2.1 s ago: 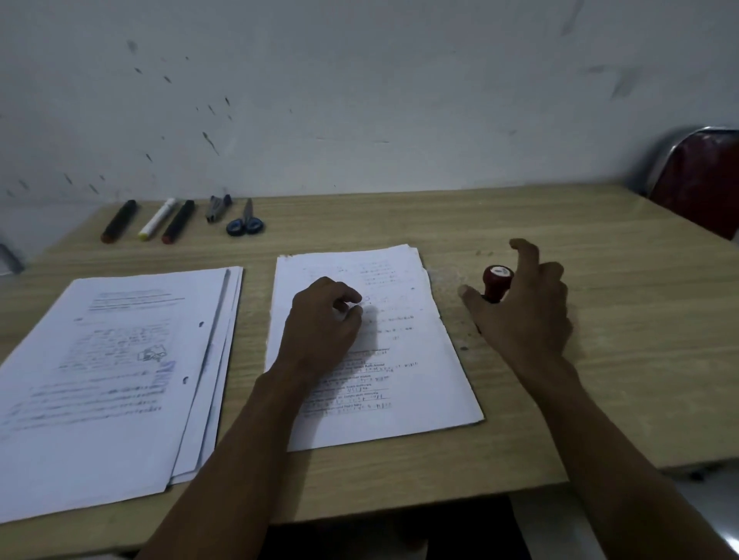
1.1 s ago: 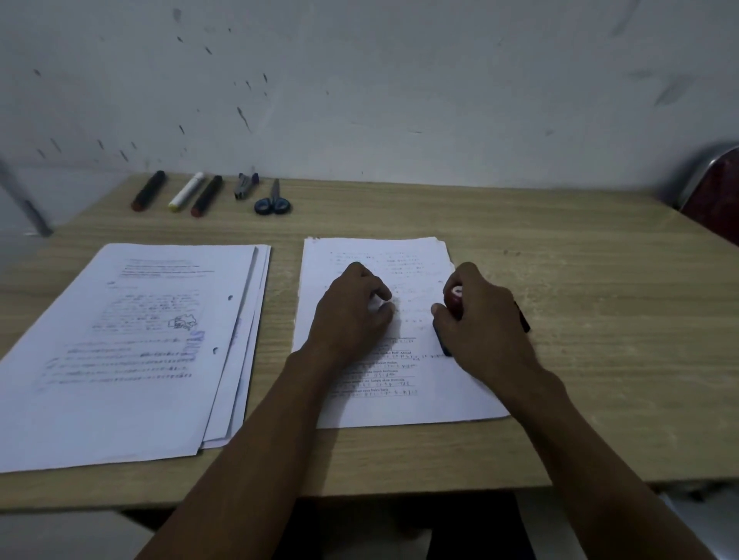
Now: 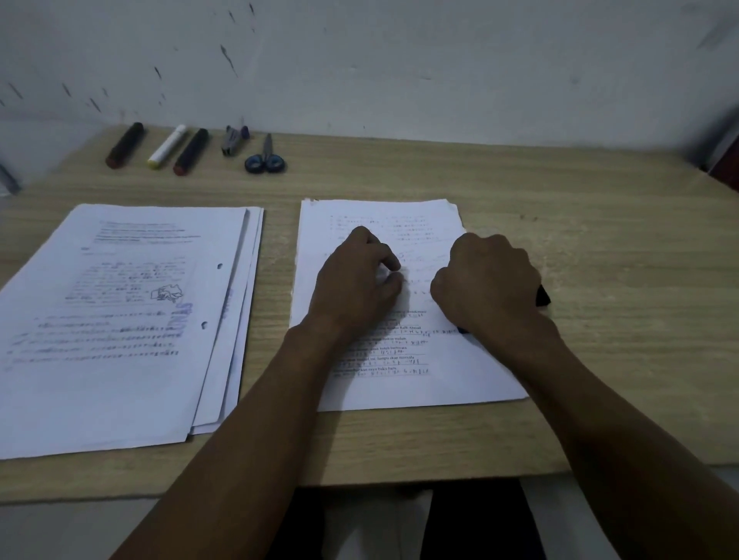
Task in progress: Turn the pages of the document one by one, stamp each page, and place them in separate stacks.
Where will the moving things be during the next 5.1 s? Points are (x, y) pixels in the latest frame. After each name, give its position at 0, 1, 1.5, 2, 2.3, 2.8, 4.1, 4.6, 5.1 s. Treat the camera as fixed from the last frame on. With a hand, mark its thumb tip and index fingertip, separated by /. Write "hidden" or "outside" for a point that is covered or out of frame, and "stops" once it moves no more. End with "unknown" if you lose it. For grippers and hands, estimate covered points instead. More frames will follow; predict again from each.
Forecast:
rubber stamp with red handle: (540, 297) (519, 282) (547, 272) (543, 261) stops
hole-punched sheet with dense writing: (404, 303) (404, 303) (404, 303) (404, 303) (404, 303) (404, 303) (404, 288) (372, 237) (169, 292)
left hand: (399, 272)/(396, 266) (400, 274)/(398, 265) (398, 268)/(399, 262) (398, 268)/(399, 261) (398, 273)/(399, 263) (399, 274)/(398, 261) (381, 241)/(374, 219) (291, 203)/(300, 202) (70, 226)/(68, 213)
right hand: (450, 269)/(464, 268) (521, 253)/(538, 258) (551, 252)/(558, 234) (526, 259)/(552, 223) (488, 293)/(513, 289) (435, 321)/(487, 321) (461, 293)/(462, 297) (451, 242)/(449, 263) (247, 307)/(259, 327)

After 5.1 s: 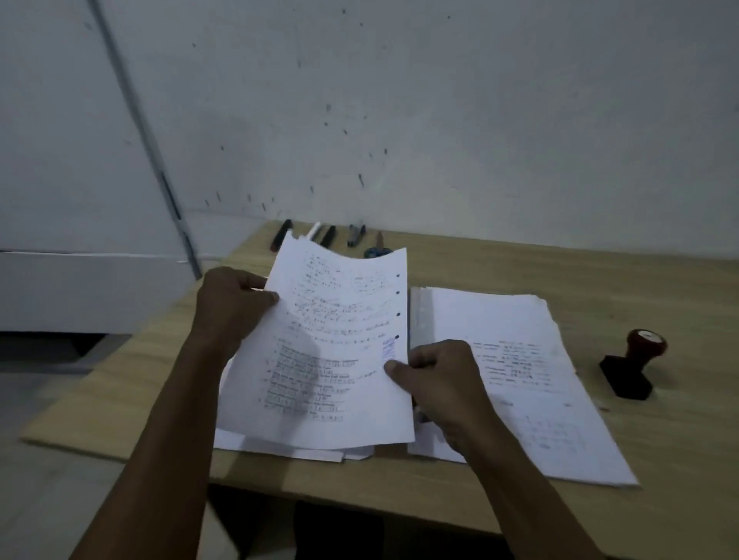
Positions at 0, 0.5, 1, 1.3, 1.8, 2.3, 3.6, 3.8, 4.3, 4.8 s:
rubber stamp with red handle: (634, 364) (634, 364) (634, 364) (634, 364) (630, 350) (627, 343) (659, 357) (661, 361) (658, 361) (638, 355)
hole-punched sheet with dense writing: (328, 346) (287, 364) (293, 358) stops
left hand: (274, 294)/(273, 286) (234, 318)/(227, 306) (304, 301)/(299, 287) (434, 321)/(434, 306) (503, 334)/(503, 322) (494, 332)/(492, 319) (554, 415)/(586, 368) (558, 410)/(576, 361) (561, 406)/(576, 361) (580, 437)/(621, 414)
right hand: (387, 364)/(395, 381) (333, 376)/(360, 347) (393, 361)/(404, 342) (531, 353)/(538, 332) (616, 358)/(643, 325) (607, 337)/(628, 326) (638, 343)/(664, 332) (638, 347)/(665, 340) (642, 353)/(661, 341) (617, 351)/(632, 328)

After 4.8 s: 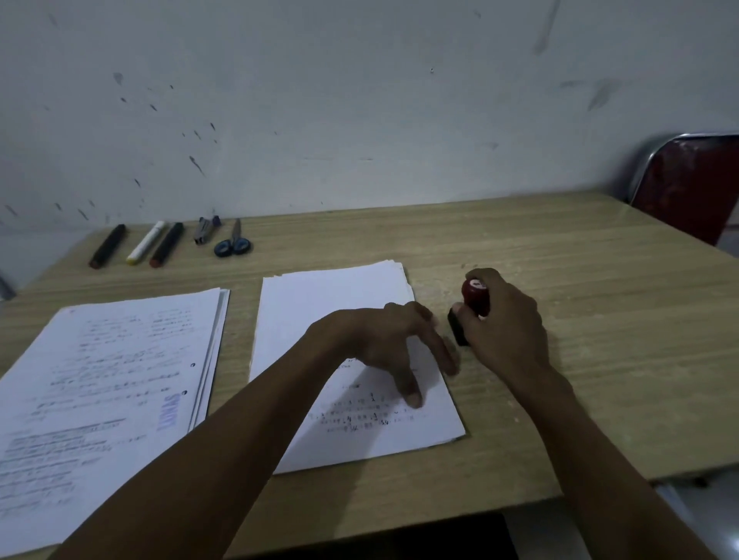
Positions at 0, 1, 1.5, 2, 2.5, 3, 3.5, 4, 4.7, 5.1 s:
rubber stamp with red handle: (473, 303) (482, 300) (480, 285) (406, 310) (383, 324) (449, 331) (454, 331) (397, 332) (468, 315) (463, 308)
sheet with handwritten list: (356, 369) (369, 252) (334, 375) (338, 386) (334, 390) stops
left hand: (421, 402)/(458, 367) (324, 97)/(312, 107) (257, 266)/(251, 257) (305, 308)/(288, 281) (336, 342)/(336, 323) (336, 341)/(337, 317) (336, 343)/(337, 318) (326, 332)/(325, 311) (295, 329)/(242, 302) (283, 332)/(243, 310)
right hand: (455, 303)/(466, 278) (462, 281)/(474, 265) (458, 278)/(475, 255) (391, 299)/(405, 292) (374, 328)/(379, 325) (373, 302)/(384, 319) (376, 302)/(390, 316) (395, 284)/(405, 303) (456, 277)/(473, 288) (441, 276)/(461, 287)

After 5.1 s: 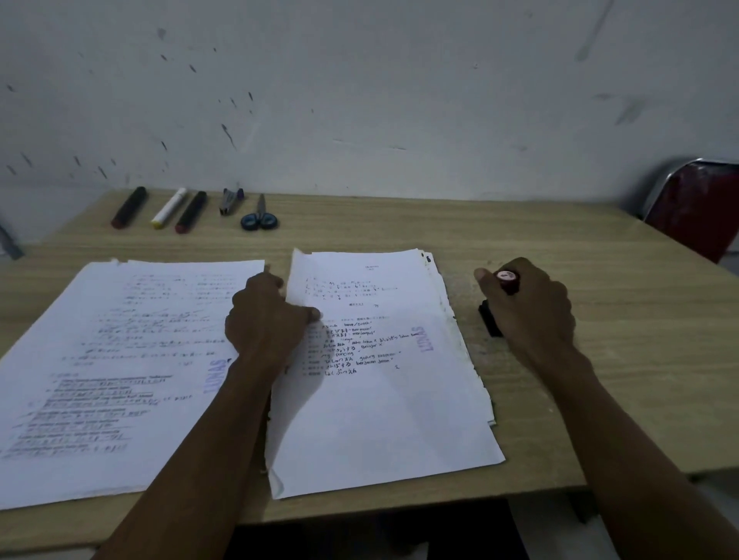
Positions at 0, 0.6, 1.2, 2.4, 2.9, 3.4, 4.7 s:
rubber stamp with red handle: (499, 300) (499, 293) (498, 297) (498, 297) (496, 293) (495, 289) (425, 310)
sheet with handwritten list: (372, 367) (374, 360) (340, 331) (133, 369) stops
left hand: (320, 308)/(279, 283) (299, 277)/(304, 285) (255, 262)/(260, 259) (86, 325)/(53, 291) (340, 282)/(336, 266) (364, 293)/(361, 285) (371, 313)/(366, 307)
right hand: (484, 266)/(499, 280) (468, 276)/(496, 286) (408, 293)/(402, 311) (219, 324)/(246, 287) (437, 283)/(445, 256) (489, 292)/(503, 280) (400, 257)/(429, 277)

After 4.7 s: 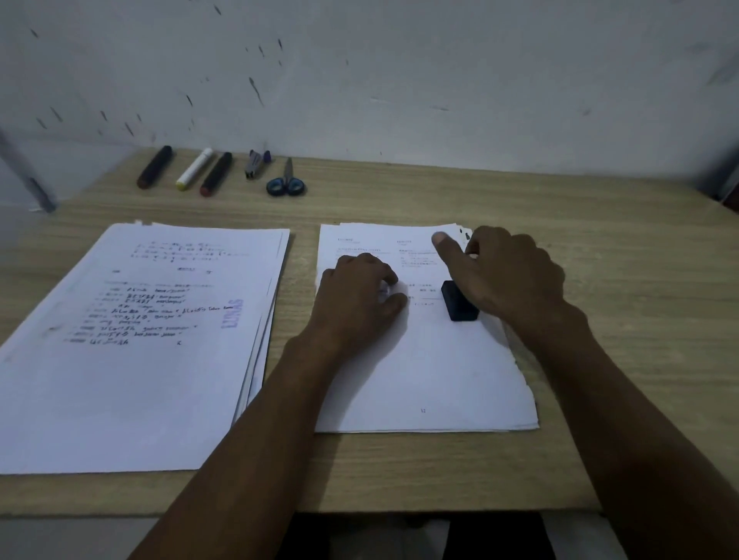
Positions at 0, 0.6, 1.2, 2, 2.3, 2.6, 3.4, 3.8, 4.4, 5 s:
rubber stamp with red handle: (464, 294) (460, 311) (463, 312) (540, 281) (554, 291) (544, 288) (546, 271) (554, 273) stops
left hand: (403, 293)/(397, 286) (401, 291)/(396, 285) (401, 293)/(395, 284) (373, 284)/(324, 251) (369, 283)/(314, 255) (368, 283)/(316, 257) (343, 285)/(321, 266) (335, 264)/(328, 264) (317, 267)/(325, 261) (349, 267)/(316, 245)
right hand: (440, 233)/(471, 258) (466, 265)/(469, 271) (465, 268)/(462, 262) (543, 255)/(549, 243) (555, 275)/(564, 259) (534, 276)/(547, 263) (523, 278)/(558, 226) (520, 293)/(560, 239) (462, 321)/(475, 289) (443, 275)/(476, 236)

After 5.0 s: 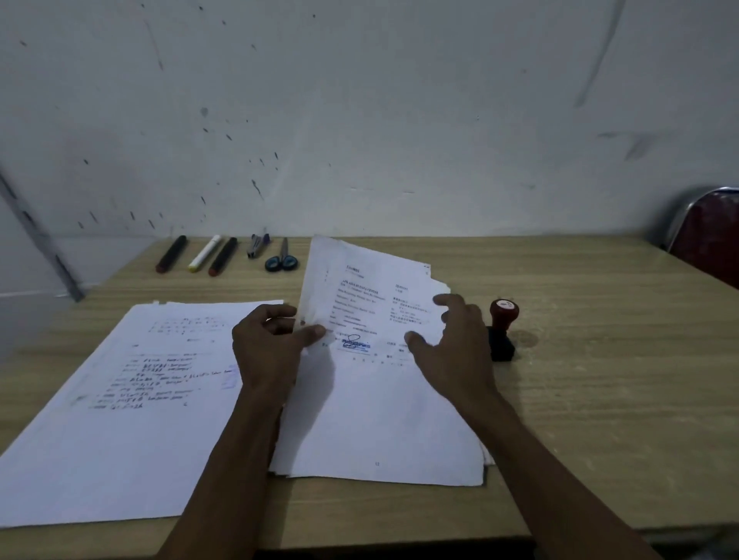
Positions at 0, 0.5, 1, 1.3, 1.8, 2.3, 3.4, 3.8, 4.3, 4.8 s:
rubber stamp with red handle: (501, 329) (501, 329) (501, 329) (501, 329) (501, 329) (501, 329) (501, 329) (501, 329) (488, 311) (422, 326)
printed form with blue signature: (375, 367) (377, 350) (395, 372) (389, 328) (277, 386) (153, 409) (157, 400) stops
left hand: (329, 329)/(302, 313) (313, 322)/(294, 310) (338, 335)/(307, 308) (321, 302)/(313, 302) (228, 335)/(217, 345) (110, 372)/(93, 350) (359, 332)/(355, 323) (368, 335)/(366, 329) (368, 350)/(368, 343) (386, 360)/(385, 360)
right hand: (407, 331)/(433, 297) (429, 316)/(437, 324) (453, 316)/(456, 318) (459, 284)/(452, 285) (325, 352)/(341, 324) (213, 367)/(245, 301) (465, 333)/(472, 296) (480, 328)/(525, 285) (472, 304)/(496, 301) (416, 330)/(424, 324)

